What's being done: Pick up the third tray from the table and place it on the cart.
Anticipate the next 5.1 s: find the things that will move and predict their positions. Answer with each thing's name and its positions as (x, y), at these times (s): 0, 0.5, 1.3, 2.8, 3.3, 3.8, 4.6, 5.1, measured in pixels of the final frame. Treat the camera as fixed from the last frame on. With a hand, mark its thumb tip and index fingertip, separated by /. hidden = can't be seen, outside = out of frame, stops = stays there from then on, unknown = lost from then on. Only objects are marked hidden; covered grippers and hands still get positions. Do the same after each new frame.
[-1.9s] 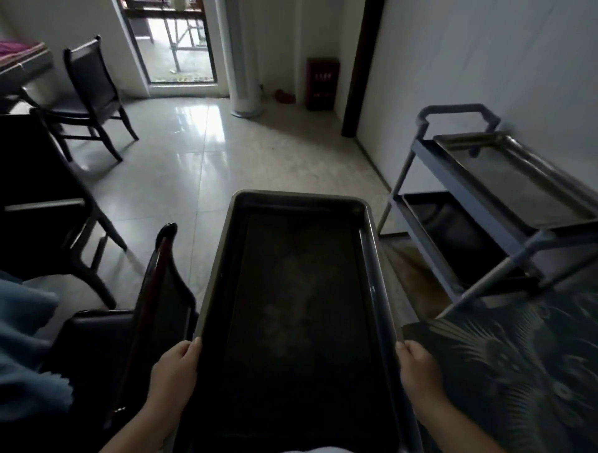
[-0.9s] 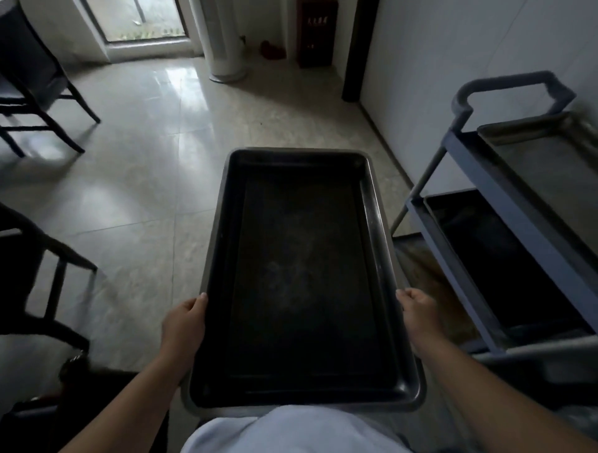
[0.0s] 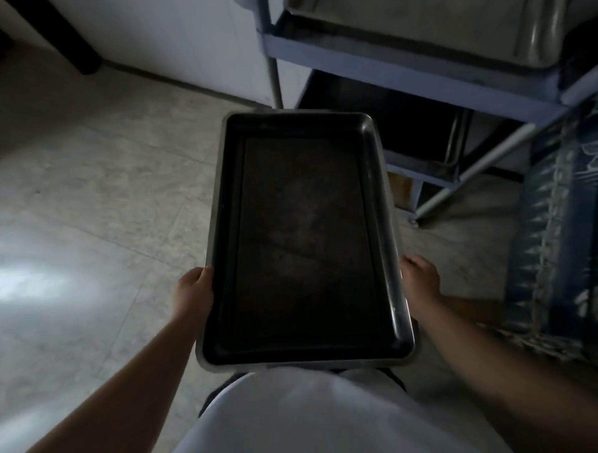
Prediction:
dark deep metal tray: (303, 235) (325, 218) (326, 208) (343, 200) (340, 196) (339, 191) stops
left hand: (209, 266)/(213, 287) (248, 230)/(244, 249) (261, 232)/(255, 246) (298, 209)/(295, 220) (304, 197)/(301, 205) (304, 190)/(304, 197) (309, 185)/(310, 186) (314, 188)/(317, 191)
right hand: (399, 259)/(400, 274) (402, 269)/(395, 275) (381, 283)/(377, 288) (389, 237)/(387, 244) (383, 222)/(380, 226) (384, 205)/(382, 208) (385, 221)/(385, 227) (371, 223)/(368, 225)

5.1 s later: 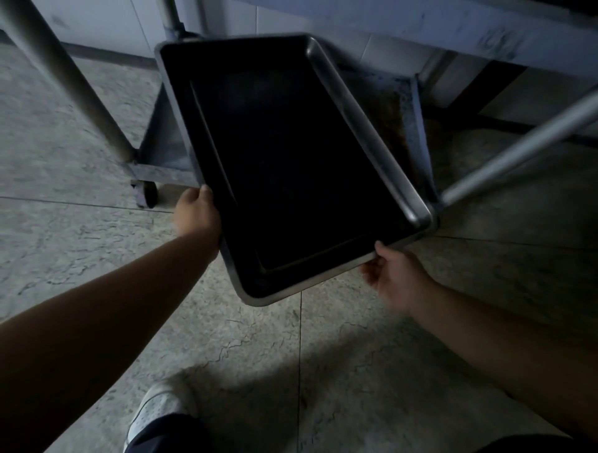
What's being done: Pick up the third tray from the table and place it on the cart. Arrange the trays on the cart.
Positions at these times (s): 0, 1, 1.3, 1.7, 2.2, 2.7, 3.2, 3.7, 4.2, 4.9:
dark deep metal tray: (285, 159) (303, 138) (293, 120) (300, 111) (308, 105) (324, 103) stops
left hand: (203, 186)/(215, 194) (236, 161)/(241, 164) (254, 163)/(260, 162) (274, 162)/(278, 165) (264, 159)/(267, 162) (308, 203)/(283, 177) (398, 246)/(336, 93) unknown
right hand: (372, 244)/(365, 251) (389, 233)/(379, 241) (414, 197)/(410, 203) (424, 193)/(416, 204) (394, 191)/(398, 185) (337, 226)/(358, 194) (391, 221)/(429, 125) unknown

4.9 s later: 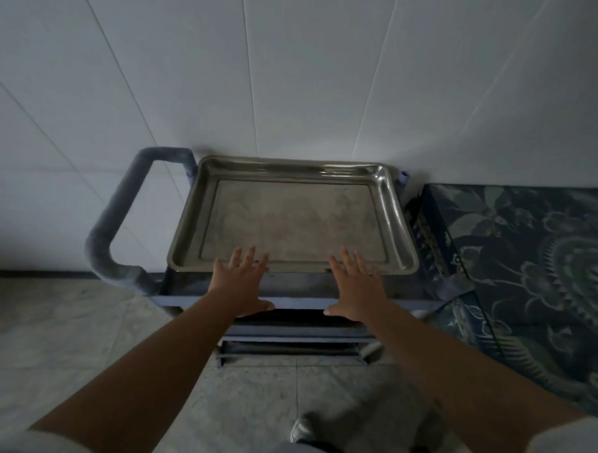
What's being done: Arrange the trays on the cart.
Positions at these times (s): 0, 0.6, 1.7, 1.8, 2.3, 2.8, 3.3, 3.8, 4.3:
shiny steel tray: (293, 219) (294, 227) (293, 236) (293, 236) (293, 236) hidden hidden hidden hidden
dark metal tray: (297, 317) (297, 317) (297, 317) (297, 317) (297, 317) (285, 289) (285, 293) (283, 307) hidden
left hand: (275, 304)/(264, 250) (260, 301)/(263, 276) (276, 382)/(266, 332) (276, 388)/(267, 340) (276, 358)/(270, 323) (268, 354)/(266, 319) (264, 364)/(261, 330) (267, 396)/(262, 365) (267, 366)/(265, 340)
right hand: (322, 312)/(331, 254) (337, 300)/(334, 276) (319, 378)/(322, 326) (315, 382)/(320, 331) (309, 352)/(315, 315) (304, 353)/(309, 322) (299, 366)/(307, 331) (296, 392)/(303, 359) (300, 365)/(302, 339)

